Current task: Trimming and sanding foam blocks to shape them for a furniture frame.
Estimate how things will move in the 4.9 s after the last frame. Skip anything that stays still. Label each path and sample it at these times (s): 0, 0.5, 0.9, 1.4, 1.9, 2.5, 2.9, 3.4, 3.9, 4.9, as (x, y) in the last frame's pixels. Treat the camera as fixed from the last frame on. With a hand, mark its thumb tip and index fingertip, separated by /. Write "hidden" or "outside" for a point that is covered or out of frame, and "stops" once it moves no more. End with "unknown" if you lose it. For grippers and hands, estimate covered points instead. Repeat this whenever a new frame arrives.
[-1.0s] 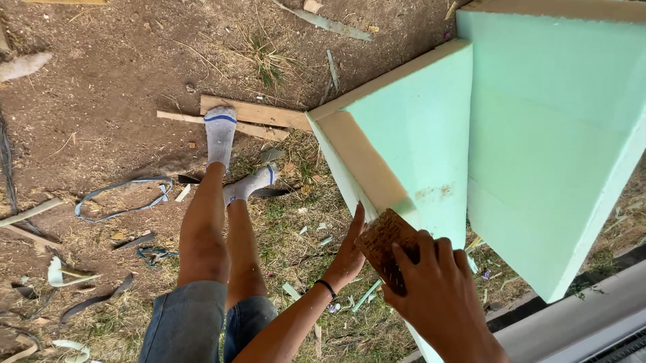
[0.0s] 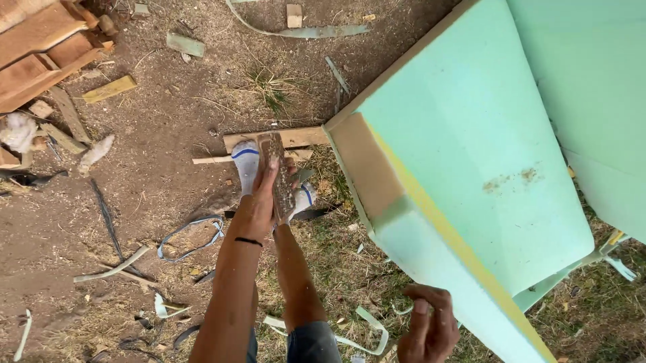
brown wooden sanding rasp block: (276, 177) (327, 133) (340, 204) (337, 148) (330, 242) (370, 217) (376, 222) (389, 231) (457, 315) (487, 256)
left hand: (273, 165)/(289, 157) (338, 136)/(333, 127) (343, 221)/(341, 189) (345, 156)/(338, 150) (340, 255)/(337, 223) (367, 252)/(364, 216) (367, 256)/(367, 218) (378, 278)/(376, 230) (420, 327)/(410, 306) (357, 247)/(359, 239)
right hand: (418, 294)/(407, 286) (470, 277)/(468, 260) (469, 275)/(465, 255) (464, 272)/(458, 251) (466, 274)/(462, 254) (463, 278)/(461, 260) (461, 278)/(460, 260) (462, 277)/(461, 259) (468, 327)/(451, 309) (502, 264)/(485, 254)

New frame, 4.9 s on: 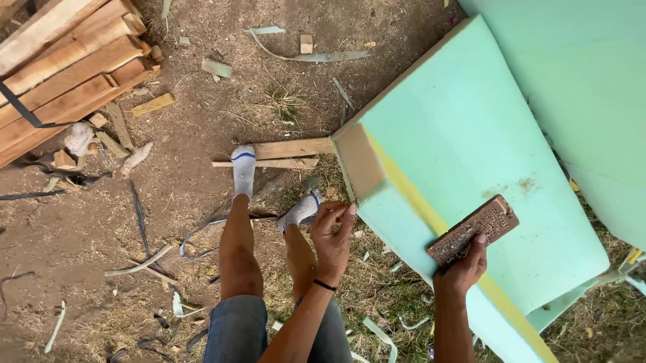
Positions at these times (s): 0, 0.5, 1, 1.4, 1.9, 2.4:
left hand: (353, 211)/(356, 207) (361, 194)/(361, 178) (338, 152)/(340, 144) (378, 297)/(422, 296) (367, 137)/(375, 128) (361, 213)/(376, 250)

